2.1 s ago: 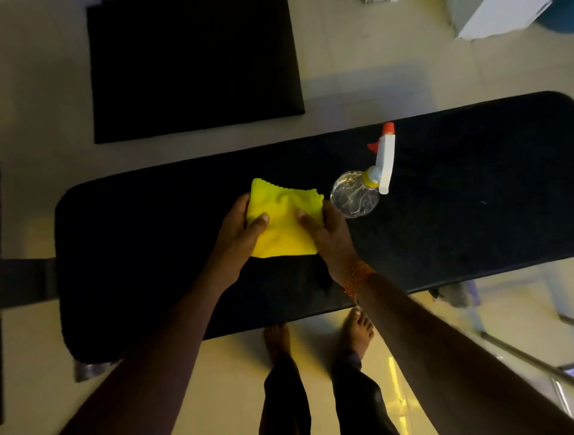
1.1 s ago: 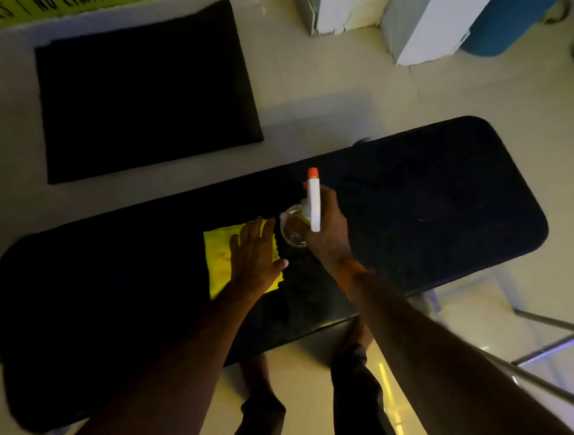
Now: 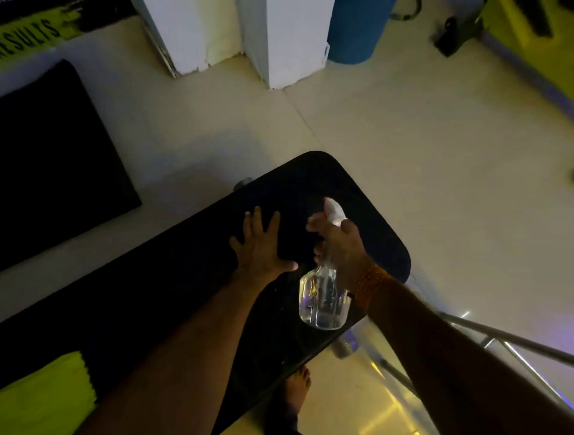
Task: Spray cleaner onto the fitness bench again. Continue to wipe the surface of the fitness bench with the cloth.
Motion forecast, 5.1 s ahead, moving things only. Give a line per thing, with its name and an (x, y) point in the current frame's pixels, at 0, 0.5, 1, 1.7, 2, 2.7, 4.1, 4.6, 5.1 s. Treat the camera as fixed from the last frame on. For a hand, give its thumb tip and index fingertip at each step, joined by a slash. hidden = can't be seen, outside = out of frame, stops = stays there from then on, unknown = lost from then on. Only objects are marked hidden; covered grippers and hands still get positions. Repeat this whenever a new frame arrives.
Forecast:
yellow cloth: (47, 399) (47, 399) (47, 399) (47, 399) (47, 399) (47, 399) (76, 388) outside outside
clear spray bottle with white and red nozzle: (326, 272) (347, 292) (362, 365) (256, 427) (232, 368) (212, 399) (70, 408) outside outside
left hand: (297, 264)/(275, 211) (298, 270)/(277, 211) (304, 319)/(292, 264) (195, 368)/(164, 306) (176, 370)/(132, 315) (161, 401)/(104, 364) (35, 428)/outside outside outside
right hand: (311, 217)/(311, 218) (334, 231)/(341, 238) (368, 297)/(368, 297) (218, 349)/(233, 331) (188, 309)/(205, 295) (146, 369)/(161, 351) (30, 383)/(26, 369) outside outside

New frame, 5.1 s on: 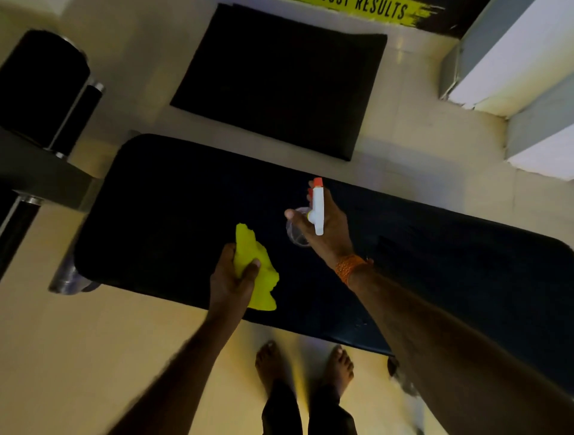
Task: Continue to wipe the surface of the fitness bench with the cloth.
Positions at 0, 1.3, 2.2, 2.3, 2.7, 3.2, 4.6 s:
yellow cloth: (257, 269) (526, 283) (548, 264) (552, 263) (557, 264) (559, 308) (540, 349)
left hand: (259, 262)/(248, 249) (518, 279)/(529, 251) (522, 302)/(519, 239) (524, 301)/(520, 238) (521, 308)/(528, 244) (520, 320)/(540, 263) (478, 346)/(504, 293)
right hand: (287, 214)/(307, 189) (557, 281)/(566, 279) (532, 252)/(553, 241) (547, 250)/(565, 240) (561, 254)/outside (560, 307)/outside (537, 338)/(559, 335)

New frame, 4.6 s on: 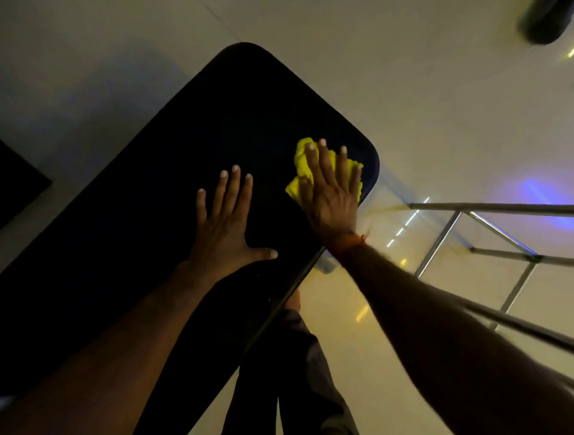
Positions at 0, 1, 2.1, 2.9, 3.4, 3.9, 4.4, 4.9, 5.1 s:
yellow cloth: (323, 173) (195, 111) (188, 226) (256, 260) (254, 269) (150, 312) (102, 229) (39, 277) (21, 293)
left hand: (280, 254)/(245, 176) (197, 249)/(119, 199) (204, 290)/(113, 241) (239, 331)/(167, 274) (225, 361)/(165, 304) (151, 356)/(91, 329) (143, 344)/(45, 316) (133, 349)/(35, 328) (133, 348)/(34, 340)
right hand: (306, 177)/(316, 147) (181, 116)/(181, 80) (191, 243)/(167, 212) (256, 270)/(251, 236) (249, 279)/(256, 245) (155, 323)/(133, 294) (94, 246)/(89, 209) (45, 284)/(15, 260) (36, 309)/(1, 286)

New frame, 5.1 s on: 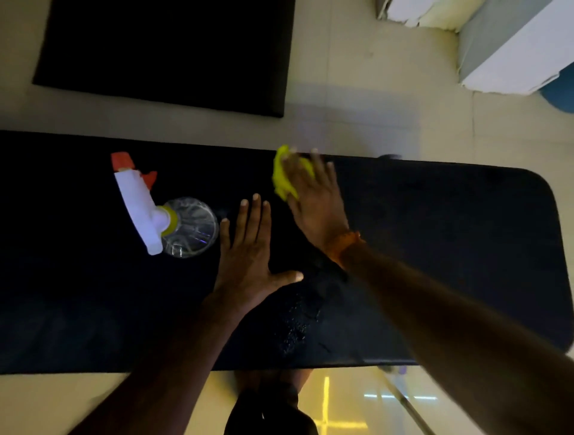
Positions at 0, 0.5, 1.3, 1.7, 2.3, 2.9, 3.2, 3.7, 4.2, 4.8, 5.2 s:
yellow cloth: (291, 173) (296, 159) (276, 277) (306, 298) (245, 326) (223, 297) (245, 258) (201, 339) (235, 302) (277, 262) (301, 196)
left hand: (304, 274)/(262, 203) (285, 305)/(246, 236) (261, 347)/(226, 268) (242, 352)/(224, 279) (214, 336)/(209, 289) (179, 324)/(178, 286) (179, 323)/(173, 281) (158, 320)/(169, 278) (182, 321)/(173, 280) (256, 327)/(228, 277) (279, 301)/(242, 249)
right hand: (286, 189)/(287, 158) (290, 168)/(298, 138) (280, 291)/(275, 259) (305, 310)/(314, 276) (242, 342)/(243, 309) (217, 318)/(224, 282) (238, 276)/(248, 242) (207, 353)/(194, 321) (237, 309)/(248, 274) (282, 261)/(281, 229) (300, 194)/(307, 165)

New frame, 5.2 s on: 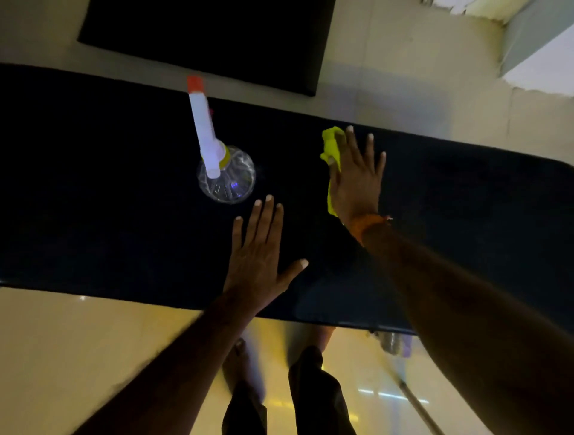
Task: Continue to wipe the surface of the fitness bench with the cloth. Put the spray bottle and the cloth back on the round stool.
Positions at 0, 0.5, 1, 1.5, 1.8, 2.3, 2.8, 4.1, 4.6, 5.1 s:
yellow cloth: (335, 163) (267, 150) (302, 141) (319, 245) (280, 275) (267, 280) (292, 265) (307, 231) (350, 218) hidden
clear spray bottle with white and red nozzle: (221, 161) (221, 161) (221, 161) (221, 161) (221, 161) (221, 161) (221, 161) (221, 161) (228, 174) hidden
left hand: (304, 258)/(274, 206) (311, 248)/(272, 198) (311, 249)/(271, 197) (283, 264)/(261, 219) (251, 277)/(238, 233) (245, 257)/(260, 276) (267, 231)/(279, 230) (241, 200)/(187, 171) (248, 139)/(238, 167) unknown
right hand: (334, 161)/(344, 133) (279, 161)/(260, 133) (306, 160)/(302, 127) (326, 260)/(322, 230) (283, 291)/(285, 258) (261, 298)/(269, 261) (300, 255)/(297, 242) (289, 212)/(309, 204) (351, 197)/(367, 210) unknown

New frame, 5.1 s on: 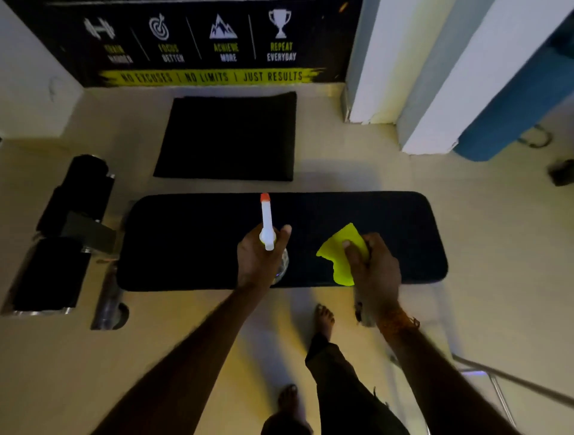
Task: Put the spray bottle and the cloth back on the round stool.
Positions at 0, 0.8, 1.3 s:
yellow cloth: (343, 254) outside outside
clear spray bottle with white and red nozzle: (272, 248) outside outside
left hand: (287, 227)/(276, 245) outside outside
right hand: (348, 243)/(357, 248) outside outside

